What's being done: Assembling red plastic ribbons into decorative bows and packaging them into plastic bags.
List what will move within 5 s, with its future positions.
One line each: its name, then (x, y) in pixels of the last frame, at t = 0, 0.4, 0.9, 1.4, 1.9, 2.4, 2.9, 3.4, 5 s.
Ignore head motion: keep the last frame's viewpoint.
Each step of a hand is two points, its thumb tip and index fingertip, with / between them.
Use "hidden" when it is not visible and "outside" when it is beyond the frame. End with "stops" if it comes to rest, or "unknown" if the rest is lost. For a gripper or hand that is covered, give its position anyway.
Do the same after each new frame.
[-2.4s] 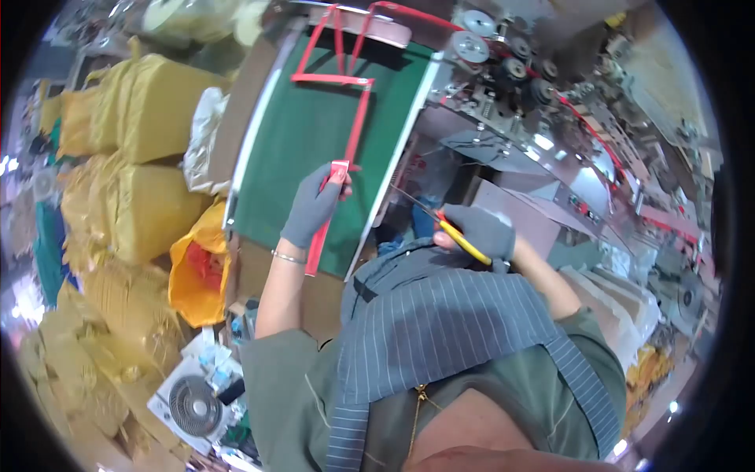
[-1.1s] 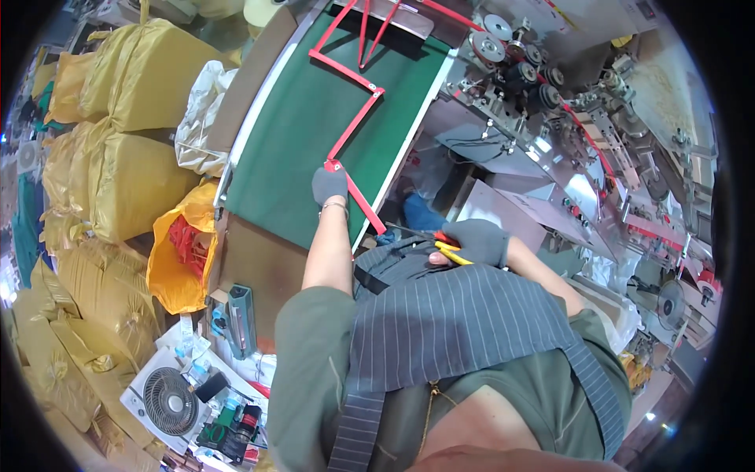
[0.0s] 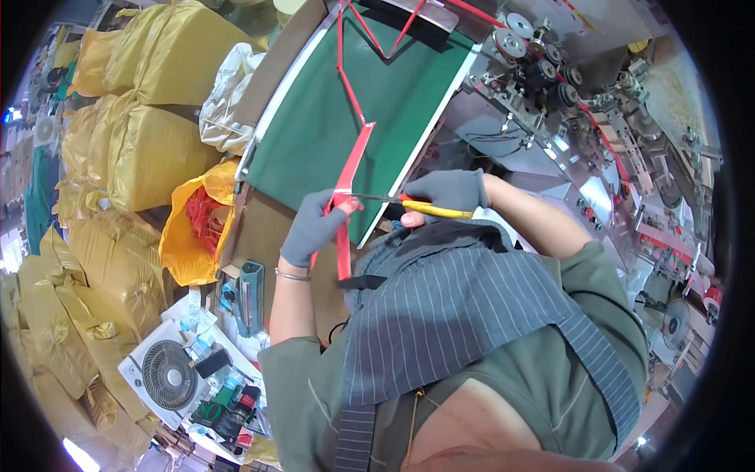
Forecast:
yellow and red handled scissors: (412, 204) (397, 202) (390, 214) (367, 164) (392, 147) (368, 222) (407, 221) (401, 232) (393, 234)
long red plastic ribbon: (362, 136) (348, 141) (343, 146) (350, 150) (377, 124) (349, 134) (338, 149) (334, 158) (346, 159)
small bunch of cut red strips: hidden hidden hidden (337, 274) (326, 271) (328, 214) (323, 260) (303, 273) (329, 287)
left hand: (352, 203)/(356, 208) (342, 209)/(346, 214) (341, 220)/(345, 229) (361, 231)/(367, 239) (349, 237)/(351, 252) (338, 149)/(351, 156) (327, 213)/(335, 219) (311, 220)/(324, 233) (345, 244)/(355, 228)
right hand: (405, 222)/(418, 208) (388, 224)/(405, 205) (383, 236)/(408, 219) (348, 190)/(350, 197) (365, 164)/(362, 167) (351, 249)/(350, 249) (392, 229)/(408, 240) (393, 241)/(405, 249) (386, 252)/(398, 241)

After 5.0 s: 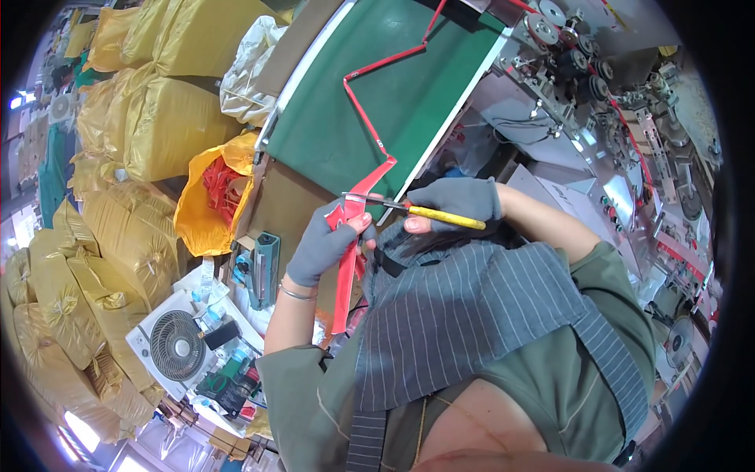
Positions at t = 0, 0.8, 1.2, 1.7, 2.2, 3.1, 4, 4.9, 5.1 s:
yellow and red handled scissors: (416, 211) (452, 231) (465, 222) (415, 197) (395, 193) (457, 199) (434, 206) (479, 207) (488, 209)
long red plastic ribbon: (372, 130) (373, 130) (359, 117) (350, 119) (357, 124) (374, 100) (406, 110) (414, 66) (421, 51)
small bunch of cut red strips: (347, 262) (310, 251) (328, 196) (325, 223) (312, 225) (474, 87) stops
left hand: (367, 218)/(378, 201) (322, 199)/(324, 197) (382, 172)/(374, 165) (339, 186)/(343, 184) (332, 190)/(333, 189) (351, 125)/(342, 129) (377, 184)/(380, 160) (399, 104)/(383, 98) (403, 82)/(389, 82)
right hand: (409, 229)/(421, 219) (439, 243)/(450, 220) (464, 225)/(468, 214) (402, 209)/(417, 211) (383, 210)/(402, 204) (446, 208)/(458, 204) (424, 222)/(432, 214) (465, 209)/(475, 205) (478, 211)/(487, 212)

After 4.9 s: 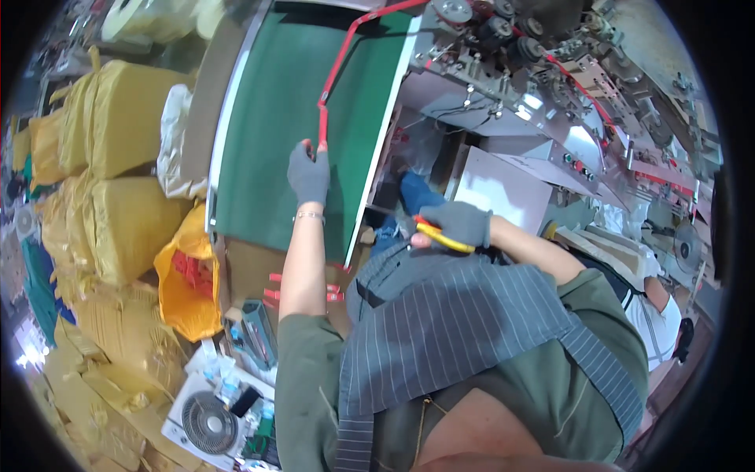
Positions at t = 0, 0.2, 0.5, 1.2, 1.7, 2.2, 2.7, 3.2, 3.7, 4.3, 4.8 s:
yellow and red handled scissors: (432, 231) (444, 223) (432, 160) (370, 141) (443, 124) (398, 52) (393, 43) (541, 143) (565, 141) (587, 140) (587, 140)
long red plastic ribbon: (324, 100) (329, 77) (341, 80) (359, 48) (371, 24) (387, 9) (392, 4) (402, 5) outside outside outside
left hand: (322, 146)/(305, 144) (320, 117)/(307, 122) (310, 133)/(314, 136) (301, 134)/(304, 138) (352, 38)/(342, 40) (357, 33)/(354, 41) (354, 30)/(354, 37) (384, 17)/(378, 9) (375, 6)/(370, 4) outside outside
right hand: (417, 242)/(428, 228) (430, 240)/(442, 230) (413, 188)/(422, 182) (353, 168)/(373, 174) (424, 158)/(427, 154) (374, 77)/(385, 85) (366, 65)/(379, 81) (541, 143)/(535, 143) (565, 141)/(568, 144) (550, 178)/(556, 164) (550, 180)/(558, 164)

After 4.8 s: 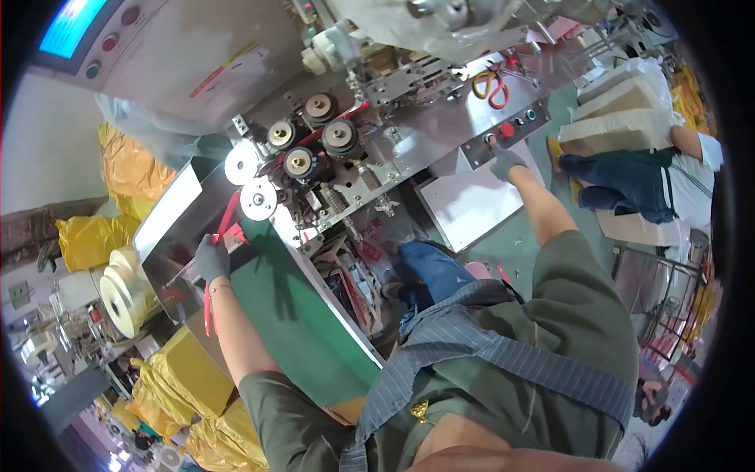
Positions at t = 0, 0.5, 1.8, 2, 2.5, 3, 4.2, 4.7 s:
long red plastic ribbon: (225, 221) (197, 245) outside outside outside outside (448, 443) (444, 426)
left hand: (219, 238)/(213, 242) (200, 285)/(196, 290) outside outside outside/(417, 470) outside/(413, 471) (444, 433)/(440, 430) (432, 435)/(430, 431)
right hand: (498, 166)/(493, 137) (494, 166)/(495, 135) outside/(371, 471) outside outside/(415, 470) outside/(414, 467) (438, 432)/(434, 429) (422, 429)/(421, 425)

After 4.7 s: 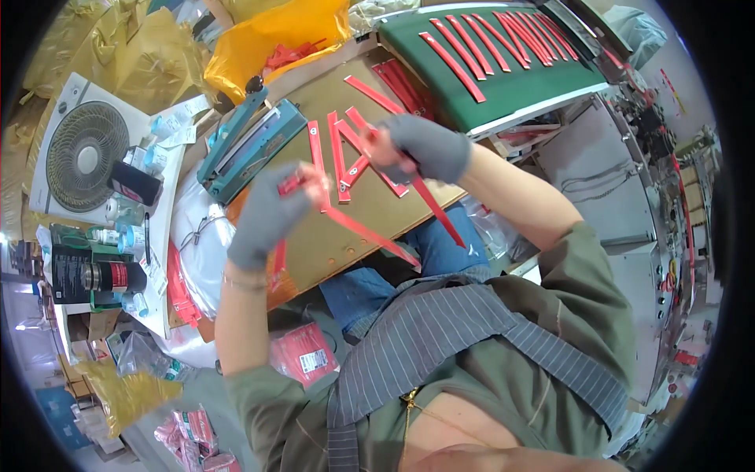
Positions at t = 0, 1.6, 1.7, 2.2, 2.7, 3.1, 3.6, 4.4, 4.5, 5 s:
bundle of red plastic sleeves: hidden (359, 138) (359, 138) (362, 123) (367, 113) stops
single red plastic sleeve: hidden (186, 274) (207, 255) hidden hidden hidden hidden hidden hidden hidden
clear plastic bag: hidden hidden hidden hidden hidden hidden (215, 275) (300, 252) (289, 232) (289, 167)
left hand: (321, 187)/(322, 189) (210, 288)/(213, 290) (229, 283)/(238, 282) (357, 169)/(340, 151) (358, 152)/(340, 145) (297, 200)/(292, 196) (223, 287)/(225, 290) (270, 265)/(263, 230) (273, 216)/(268, 197) (347, 144)/(315, 138)
right hand: (369, 154)/(365, 162) (430, 171)/(426, 166) (412, 183)/(411, 175) (362, 179)/(376, 155) (400, 210)/(403, 184) (418, 195)/(418, 191) (412, 188)/(414, 182) (350, 208)/(354, 197) (387, 206)/(391, 188) (460, 115)/(476, 93)

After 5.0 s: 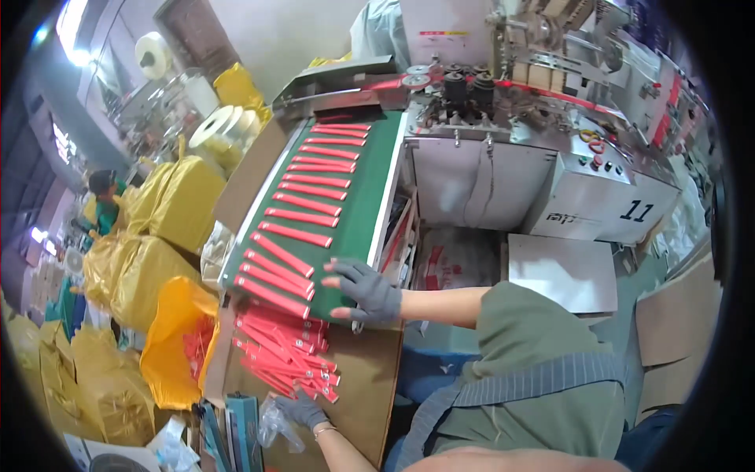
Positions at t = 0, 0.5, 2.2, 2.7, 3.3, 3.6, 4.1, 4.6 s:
bundle of red plastic sleeves: (287, 352) (287, 352) (288, 387) (277, 425) (394, 446) (386, 449) (334, 440) (309, 449)
clear plastic bag: (276, 422) (274, 403) (269, 422) (252, 451) (339, 469) (347, 450) (339, 445) (317, 453)
left hand: (296, 377)/(273, 387) (284, 373)/(277, 373) (263, 379)/(263, 378) (308, 429)/(256, 418) (307, 464)/(306, 446) (379, 471)/outside (324, 456)/(315, 448) (303, 468)/(295, 451)
right hand: (337, 312)/(330, 282) (317, 300)/(317, 256) (268, 378)/(279, 373) (297, 444)/(237, 403) (322, 452)/(311, 457) (365, 443)/(354, 448) (317, 425)/(336, 424) (316, 444)/(300, 433)

